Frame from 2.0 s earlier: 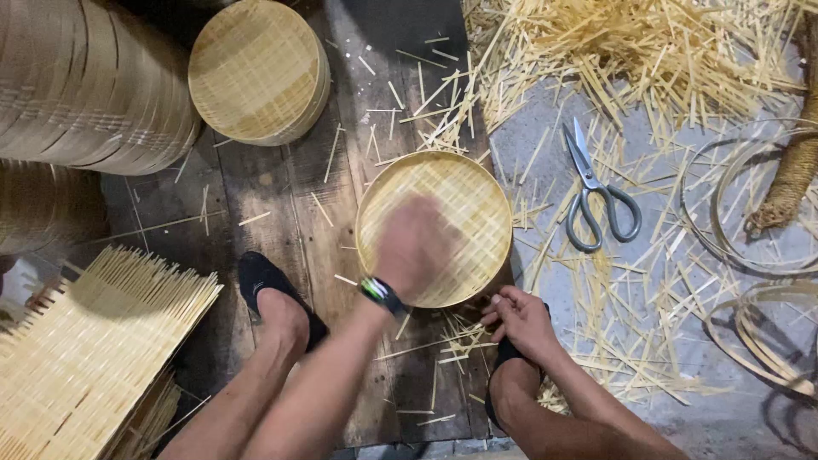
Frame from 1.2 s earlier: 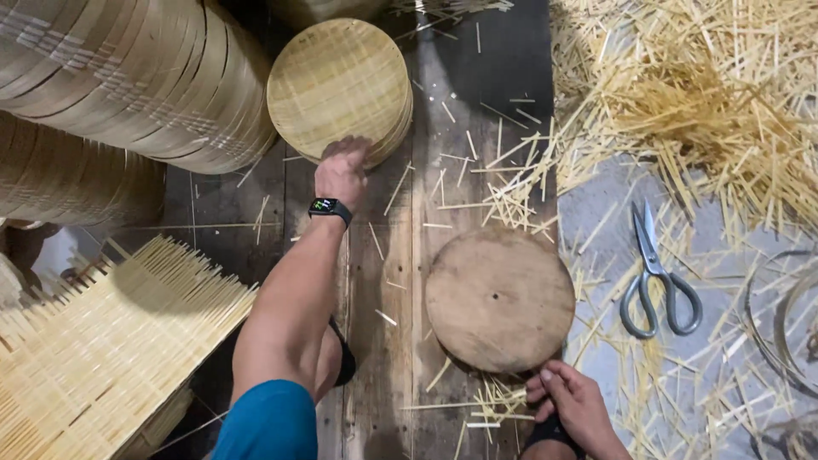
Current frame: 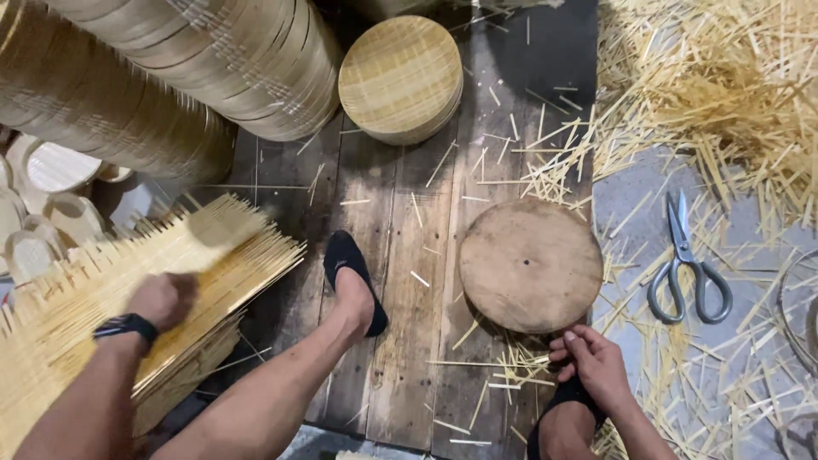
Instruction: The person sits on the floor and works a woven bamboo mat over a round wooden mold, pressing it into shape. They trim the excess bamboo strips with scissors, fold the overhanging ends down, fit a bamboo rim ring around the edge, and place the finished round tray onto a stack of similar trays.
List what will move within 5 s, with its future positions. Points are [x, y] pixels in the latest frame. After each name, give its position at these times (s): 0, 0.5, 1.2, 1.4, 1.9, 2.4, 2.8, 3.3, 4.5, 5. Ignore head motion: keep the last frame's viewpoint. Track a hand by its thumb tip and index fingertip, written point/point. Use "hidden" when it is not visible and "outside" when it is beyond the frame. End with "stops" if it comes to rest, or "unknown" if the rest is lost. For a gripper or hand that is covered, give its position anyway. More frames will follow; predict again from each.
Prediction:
woven bamboo mat: [141, 313] [500, 206] [522, 268] [526, 269] [518, 261] [528, 262] [542, 261] stops
bamboo rim ring: outside outside outside outside outside outside [808, 300] [579, 263] [550, 258] [544, 271]
left hand: [317, 247]/[322, 199] [467, 320]/[502, 290] [503, 297]/[474, 259] [507, 297]/[478, 260] [514, 338]/[541, 290] [515, 343]/[543, 290] [550, 232]/[546, 222] [490, 205]/[509, 221] [464, 228]/[467, 239] [474, 263]/[470, 256]
right hand: [568, 334]/[558, 336] [637, 326]/[601, 320] [643, 316]/[664, 295] [588, 316]/[616, 294] [588, 319]/[620, 292] [785, 384]/[815, 384] [753, 350]/[727, 329] [696, 210]/[663, 229] [627, 268]/[628, 260] [621, 276]/[625, 266]

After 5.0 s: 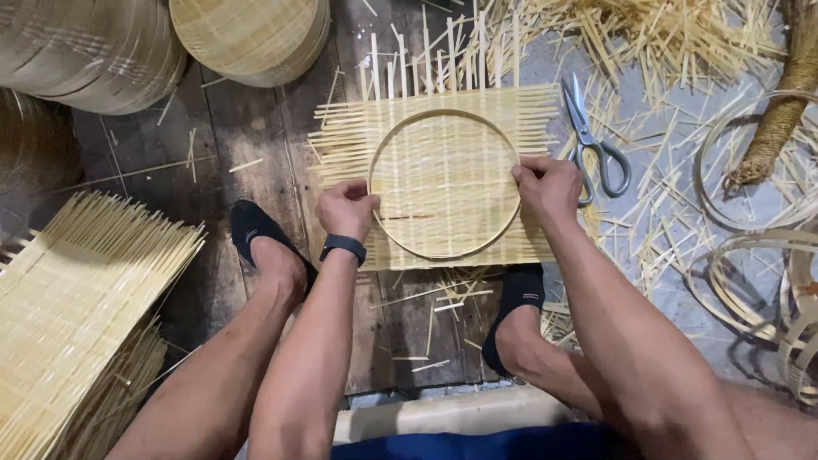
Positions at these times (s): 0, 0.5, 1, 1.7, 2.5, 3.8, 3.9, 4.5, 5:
round wooden mold: hidden hidden hidden hidden hidden [454, 168] [466, 139] [440, 164] [435, 177]
woven bamboo mat: [441, 179] [441, 179] [441, 179] [459, 163] [445, 176] [482, 125] [458, 130] [431, 160] [436, 176]
bamboo rim ring: [445, 184] [446, 182] [446, 185] [461, 164] [449, 153] [513, 129] [497, 140] [459, 150] [451, 163]
gray metal scissors: [588, 143] [588, 143] [588, 143] [588, 143] [588, 143] [588, 143] [588, 143] [580, 149] [553, 178]
left hand: [374, 194]/[367, 187] [375, 195]/[365, 184] [373, 196]/[364, 182] [446, 105]/[444, 94] [431, 95]/[420, 120] [461, 140]/[428, 128] [450, 187]/[443, 186] [454, 181]/[416, 125] [434, 205]/[421, 146]
right hand: [520, 168]/[522, 156] [514, 170]/[521, 161] [515, 173]/[522, 167] [419, 259]/[421, 202] [454, 99]/[452, 103] [648, 190]/[650, 190] [619, 192]/[620, 188] [574, 190]/[596, 168] [557, 191]/[573, 177]

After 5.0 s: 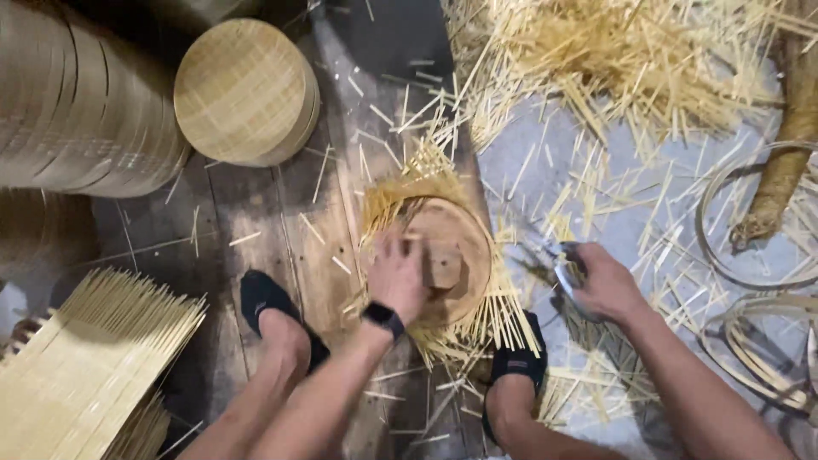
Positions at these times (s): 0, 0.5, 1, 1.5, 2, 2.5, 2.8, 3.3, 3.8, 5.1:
round wooden mold: [432, 259] [438, 258] [451, 269] [447, 259] [447, 261] [449, 262] [443, 263] [442, 259] [447, 268] [441, 268]
woven bamboo mat: [432, 259] [439, 258] [453, 269] [449, 258] [449, 261] [451, 262] [446, 262] [445, 259] [449, 268] [443, 268]
bamboo rim ring: [432, 259] [438, 258] [451, 269] [447, 259] [447, 261] [449, 262] [443, 263] [442, 259] [447, 268] [441, 268]
gray metal scissors: [552, 256] [535, 233] [533, 230] [539, 232] [533, 224] [527, 222] [527, 224] [526, 220] [530, 228] [522, 231]
left hand: [433, 287]/[417, 231] [474, 270]/[437, 227] [472, 303]/[465, 239] [476, 313]/[482, 247] [466, 283]/[436, 227] [458, 293]/[453, 231] [440, 294]/[448, 240] [481, 276]/[446, 235] [468, 307]/[459, 258] [465, 286]/[425, 228]
right hand: [557, 269]/[575, 251] [552, 254]/[564, 239] [532, 247]/[559, 228] [560, 255]/[568, 239] [556, 238]/[567, 225] [557, 248]/[568, 231] [547, 235]/[558, 227] [556, 217]/[550, 219] [561, 253]/[567, 229] [543, 259]/[547, 231]

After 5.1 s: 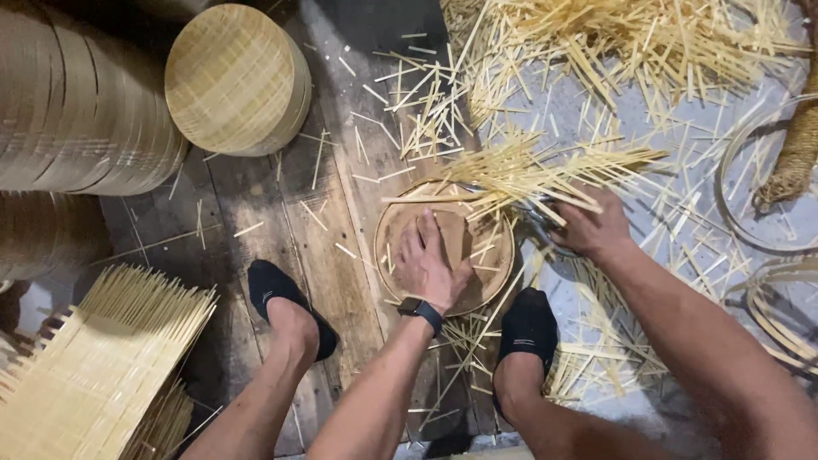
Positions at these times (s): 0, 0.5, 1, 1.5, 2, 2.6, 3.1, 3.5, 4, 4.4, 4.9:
round wooden mold: [445, 248] [451, 252] [447, 258] [447, 258] [451, 266] [447, 264] [449, 269] [444, 246] [436, 243] [430, 243] [457, 242]
woven bamboo mat: [445, 248] [451, 252] hidden hidden hidden hidden hidden hidden hidden hidden [435, 235]
bamboo rim ring: [445, 248] [451, 252] [447, 258] [447, 258] [451, 266] [447, 264] [449, 269] [444, 246] [436, 243] [425, 242] [442, 238]
gray metal scissors: [527, 208] [507, 204] [509, 201] [613, 173] [619, 195] stops
bunch of trimmed bamboo strips: [550, 172] [558, 185] [554, 183] [616, 199] [587, 188] [705, 55] stops
left hand: [468, 266]/[425, 208] [462, 285]/[460, 211] [448, 285]/[470, 225] [473, 257]/[457, 227] [475, 204]/[466, 199] [388, 208]/[384, 215] [382, 245]/[368, 242] [405, 290]/[418, 290] [431, 301]/[433, 301] [403, 293]/[391, 269] [411, 273]/[407, 239]
right hand: [550, 236]/[555, 207] [527, 227]/[535, 198] [535, 220]/[533, 191] [602, 216]/[621, 207] [508, 250]/[515, 253] [683, 121]/[684, 101] [517, 264]/[516, 268] [510, 255]/[508, 264] [497, 273]/[493, 279] [477, 269]/[509, 227] [452, 275]/[487, 227]

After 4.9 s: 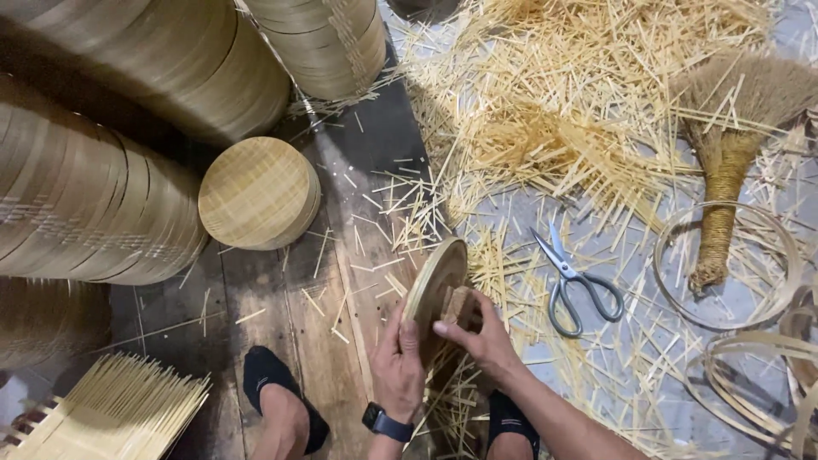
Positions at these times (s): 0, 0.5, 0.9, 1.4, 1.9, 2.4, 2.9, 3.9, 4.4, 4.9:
round wooden mold: [442, 299] [484, 323] [457, 306] [419, 321] [419, 321] [419, 321] [419, 321] [419, 321] [419, 321] hidden
woven bamboo mat: [424, 291] [399, 312] [347, 296] [420, 308] [419, 275] [248, 181] [257, 181] [254, 190] stops
bamboo rim ring: [429, 296] [398, 311] [347, 296] [420, 307] [419, 275] [246, 181] [256, 181] [254, 190] stops
woven bamboo mat: [112, 415] [112, 415] [112, 415] [112, 415] [112, 415] [112, 415] [112, 415] [112, 415] [248, 357] [344, 315]
left hand: [407, 324]/[401, 300] [344, 309]/[346, 297] [265, 299]/[285, 308] [360, 279]/[345, 271] [419, 349]/[428, 329] [270, 239]/[276, 221] [284, 244]/[281, 219] unknown
right hand: [440, 330]/[465, 292] [520, 323]/[493, 309] [524, 312]/[495, 307] [500, 336]/[491, 349] [504, 337]/[496, 336] [505, 348]/[497, 350] [502, 345]/[494, 348] [474, 341]/[471, 348] [476, 341]/[469, 351] [518, 305]/[471, 313]

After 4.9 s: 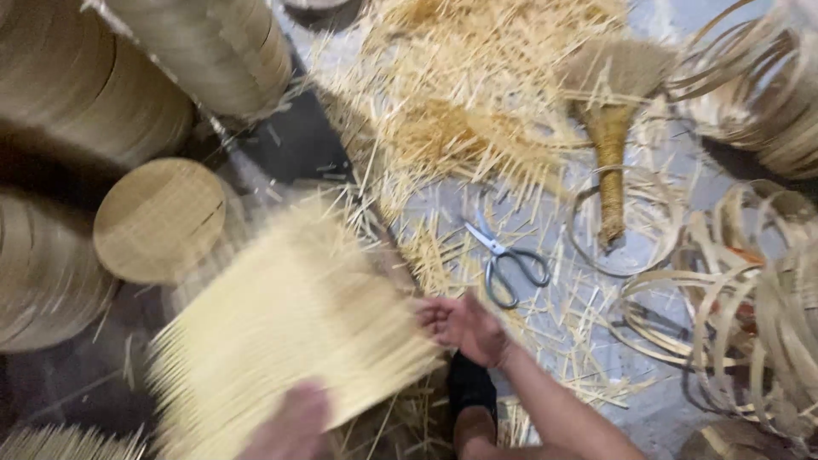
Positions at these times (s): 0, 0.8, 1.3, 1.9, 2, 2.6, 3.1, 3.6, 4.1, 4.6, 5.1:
woven bamboo mat: [294, 332] [359, 323] [356, 324] [347, 323] [352, 326] [363, 316] [361, 319] [361, 327] stops
bamboo rim ring: [624, 220] [624, 220] [624, 220] [624, 220] [624, 220] [624, 220] [630, 221] [522, 187] [449, 384] [462, 421] [393, 334]
left hand: [338, 434]/[347, 399] [349, 364]/[303, 349] [350, 364]/[302, 350] [349, 362]/[300, 348] [352, 364]/[302, 349] [369, 387]/[378, 337] [357, 392]/[373, 341] [360, 306]/[362, 283] [329, 351]/[347, 351] [299, 321]/[332, 380] [247, 335]/[267, 337]
right hand: [467, 290]/[425, 306] [438, 292]/[444, 280] [400, 334]/[414, 296] [400, 331]/[413, 297] [401, 332]/[414, 298] [538, 263]/[553, 251] [592, 259]/[595, 257] [517, 309]/[507, 304] [356, 334]/[346, 320] [348, 382]/[333, 378] [436, 249]/[423, 275]

